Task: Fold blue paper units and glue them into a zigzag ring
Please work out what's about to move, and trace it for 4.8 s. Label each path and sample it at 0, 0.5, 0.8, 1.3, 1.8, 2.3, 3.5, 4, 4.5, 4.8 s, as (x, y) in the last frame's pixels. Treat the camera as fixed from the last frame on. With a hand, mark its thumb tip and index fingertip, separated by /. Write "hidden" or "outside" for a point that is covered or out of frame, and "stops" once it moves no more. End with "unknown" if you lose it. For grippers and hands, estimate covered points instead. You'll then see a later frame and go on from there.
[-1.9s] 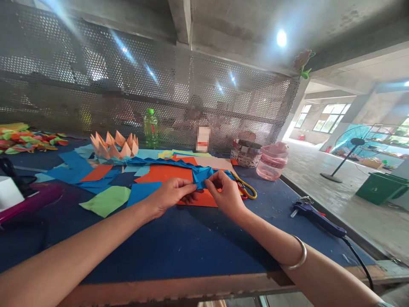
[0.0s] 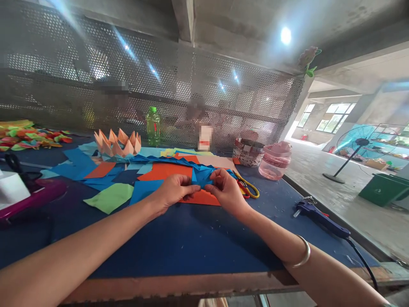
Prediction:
left hand: (206, 188)/(197, 192) (204, 189)/(198, 191) (202, 184)/(203, 183) (201, 186)/(201, 184) (201, 187)/(203, 184) (202, 187)/(201, 188) (200, 182)/(202, 187) (201, 181)/(200, 186) (200, 177)/(200, 185) (203, 181)/(203, 190)
right hand: (205, 186)/(212, 180) (205, 185)/(210, 181) (206, 182)/(211, 179) (205, 185)/(202, 181) (204, 187)/(203, 185) (206, 185)/(205, 185) (205, 187)/(201, 190) (204, 189)/(198, 189) (207, 177)/(217, 168) (201, 185)/(211, 171)

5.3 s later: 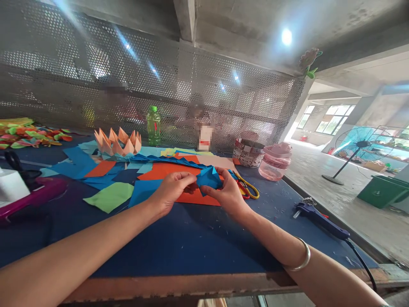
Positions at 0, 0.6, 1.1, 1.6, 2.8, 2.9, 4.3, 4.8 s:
right hand: (201, 187)/(210, 171) (201, 188)/(210, 171) (207, 184)/(212, 169) (209, 184)/(212, 166) (207, 184)/(206, 183) (207, 184)/(205, 182) (209, 186)/(200, 185) (200, 185)/(213, 169)

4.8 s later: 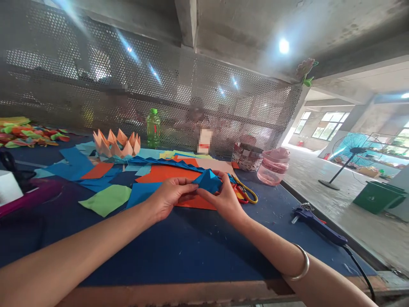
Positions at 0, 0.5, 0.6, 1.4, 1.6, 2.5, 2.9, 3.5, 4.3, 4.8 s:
small folded blue paper unit: (207, 181) (208, 182) (207, 182) (202, 179) (202, 179) (200, 174) (201, 174) (202, 177) stops
left hand: (200, 186)/(198, 187) (203, 189)/(199, 192) (203, 190)/(198, 193) (199, 186)/(194, 188) (199, 184)/(194, 185) (197, 176)/(198, 179) (198, 177)/(198, 180) (199, 181)/(199, 182) (200, 180)/(195, 184) (201, 180)/(194, 174)
right hand: (200, 189)/(212, 173) (200, 192)/(210, 173) (200, 193)/(210, 174) (206, 183)/(207, 176) (210, 179)/(205, 182) (209, 178)/(204, 176) (205, 183)/(203, 172) (207, 181)/(208, 188) (206, 182)/(213, 186) (206, 183)/(215, 184)

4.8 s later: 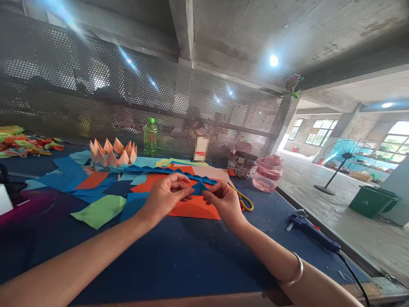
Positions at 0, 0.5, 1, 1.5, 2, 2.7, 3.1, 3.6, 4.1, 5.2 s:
left hand: (197, 189)/(190, 183) (190, 177)/(192, 185) (198, 190)/(195, 197) (195, 190)/(192, 200) (199, 198)/(201, 192) (194, 189)/(192, 193) (194, 189)/(191, 194) (193, 190)/(190, 194) (197, 194)/(196, 191) (198, 195)/(195, 199)
right hand: (203, 192)/(211, 193) (206, 190)/(213, 183) (205, 191)/(213, 184) (205, 190)/(212, 183) (202, 194)/(209, 186) (200, 195)/(205, 184) (201, 194)/(206, 184) (202, 194)/(205, 183) (202, 195)/(202, 189) (205, 193)/(199, 186)

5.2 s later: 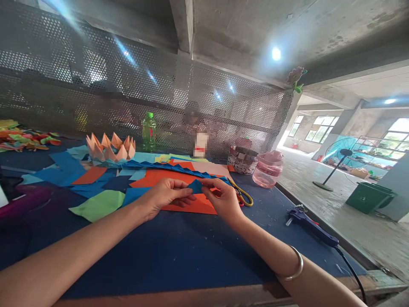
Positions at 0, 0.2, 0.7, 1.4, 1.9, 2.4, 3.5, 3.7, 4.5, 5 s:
right hand: (204, 188)/(198, 182) (205, 188)/(198, 181) (206, 188)/(198, 181) (200, 193)/(195, 188) (200, 193)/(193, 189) (202, 195)/(192, 195) (204, 192)/(196, 189) (204, 192)/(199, 192) (199, 189)/(198, 198) (200, 190)/(198, 197)

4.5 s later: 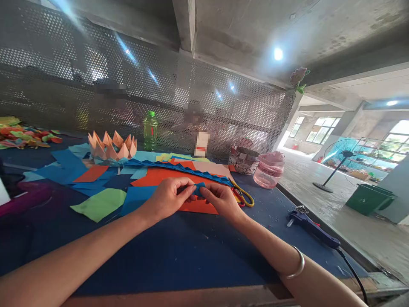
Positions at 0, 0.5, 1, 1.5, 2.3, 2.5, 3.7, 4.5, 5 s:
left hand: (199, 187)/(198, 195) (201, 189)/(198, 197) (203, 191)/(197, 199) (200, 190)/(195, 198) (200, 195)/(199, 196) (201, 196)/(199, 196) (200, 191)/(197, 193) (199, 190)/(191, 194) (199, 190)/(186, 197)

